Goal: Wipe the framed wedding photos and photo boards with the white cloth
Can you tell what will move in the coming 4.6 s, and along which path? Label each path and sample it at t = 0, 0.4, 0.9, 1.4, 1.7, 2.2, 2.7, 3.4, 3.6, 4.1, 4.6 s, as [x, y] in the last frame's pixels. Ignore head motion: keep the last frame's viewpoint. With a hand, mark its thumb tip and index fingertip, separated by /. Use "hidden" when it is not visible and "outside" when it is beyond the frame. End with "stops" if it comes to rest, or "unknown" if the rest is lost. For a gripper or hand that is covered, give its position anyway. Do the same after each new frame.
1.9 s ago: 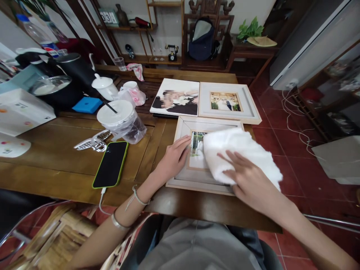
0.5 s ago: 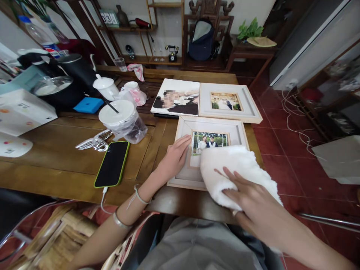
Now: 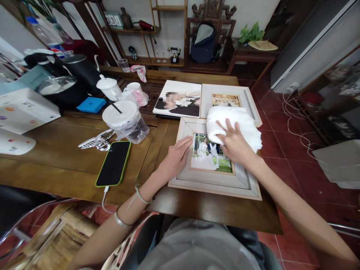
white cloth: [233, 127] [241, 184] [236, 123] [240, 170] [240, 166] [224, 130] [233, 177] [210, 154] [214, 166] [250, 161] [200, 123]
left hand: [189, 149]/[196, 141] [189, 148]/[196, 141] [190, 149]/[196, 141] [185, 150]/[196, 141] [185, 151]/[196, 141] [185, 150]/[195, 141] [185, 151]/[195, 141] [185, 144]/[190, 134] [189, 146]/[192, 138] [192, 152]/[196, 143] [191, 155]/[197, 144]
right hand: [226, 144]/[214, 137] [245, 216]/[224, 210] [227, 142]/[217, 135] [239, 196]/[221, 191] [248, 184]/[227, 177] [217, 149]/[206, 143] [259, 205]/[232, 203] [201, 178]/[189, 168] [203, 193]/[198, 193] [271, 185]/[261, 190] [209, 137]/[195, 137]

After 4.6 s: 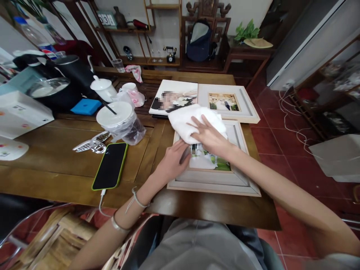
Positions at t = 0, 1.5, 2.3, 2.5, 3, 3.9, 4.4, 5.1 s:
white cloth: [197, 122] [239, 125] [239, 146] [236, 125] [243, 179] [236, 150] [241, 159] [241, 182]
left hand: [189, 155]/[195, 144] [185, 151]/[194, 143] stops
right hand: [207, 136]/[192, 137] [230, 141]/[224, 139] [224, 161]/[219, 158] [223, 138]/[217, 133] [240, 207]/[224, 204] [230, 174]/[217, 169] [233, 176]/[222, 171] [242, 210]/[225, 205]

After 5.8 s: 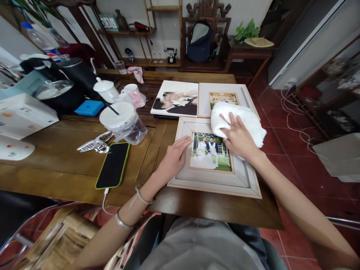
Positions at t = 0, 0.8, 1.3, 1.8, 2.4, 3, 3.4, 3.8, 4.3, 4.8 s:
white cloth: [237, 124] [234, 148] [227, 135] [234, 175] [228, 136] [233, 155] [216, 127] [223, 173] [268, 113] [195, 124]
left hand: [186, 148]/[195, 142] [186, 148]/[195, 142] [186, 148]/[194, 142] [186, 148]/[195, 142] [186, 149]/[195, 139] [185, 150]/[196, 140] [189, 147]/[193, 135] [191, 148]/[194, 136] [189, 150]/[196, 141] [190, 150]/[196, 142]
right hand: [228, 139]/[218, 133] [232, 162]/[218, 157] [221, 156]/[208, 149] [242, 198]/[224, 194] [222, 155]/[208, 150] [243, 172]/[226, 172] [211, 145]/[199, 140] [237, 198]/[215, 204] [264, 121]/[269, 115] [207, 139]/[192, 140]

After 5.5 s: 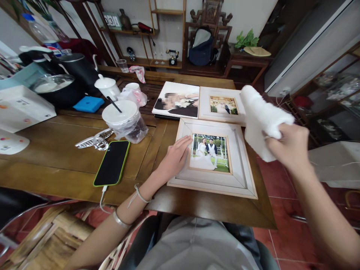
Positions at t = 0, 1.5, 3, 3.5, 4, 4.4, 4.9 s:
white cloth: [263, 122] hidden [242, 154] [240, 162] [238, 133] [237, 185] [236, 137]

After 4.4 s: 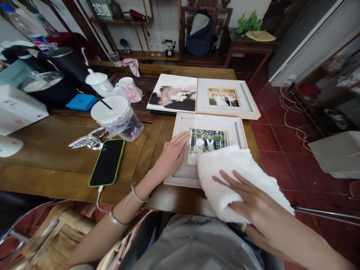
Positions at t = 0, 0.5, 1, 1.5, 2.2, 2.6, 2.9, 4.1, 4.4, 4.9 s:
white cloth: [237, 182] [236, 131] [237, 161] [238, 143] [231, 164] [228, 159] [229, 125] [229, 121] [223, 133] [223, 167]
right hand: [246, 212]/[229, 213] [228, 141]/[220, 133] [235, 187]/[219, 182] [229, 160]/[219, 153] [228, 193]/[213, 188] [224, 179]/[213, 177] [220, 139]/[211, 132] [219, 136]/[211, 129] [218, 153]/[204, 148] [225, 190]/[209, 186]

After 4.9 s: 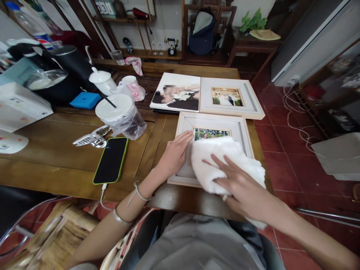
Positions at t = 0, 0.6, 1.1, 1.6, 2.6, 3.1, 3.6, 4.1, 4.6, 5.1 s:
white cloth: [227, 167] [227, 133] [232, 163] [218, 122] [275, 136] [210, 159] [250, 162] [224, 95] [247, 125] [247, 189]
left hand: [188, 145]/[196, 135] [188, 144]/[195, 135] [188, 145]/[195, 135] [189, 143]/[193, 129] [192, 143]/[195, 132] [185, 141]/[188, 127] [193, 148]/[193, 132] stops
right hand: [229, 190]/[212, 186] [218, 150]/[206, 144] [228, 174]/[222, 177] [209, 135]/[200, 129] [284, 130]/[281, 139] [197, 187]/[190, 185] [270, 188]/[254, 194] [219, 128]/[211, 134] [247, 139]/[230, 139] [264, 215]/[237, 214]

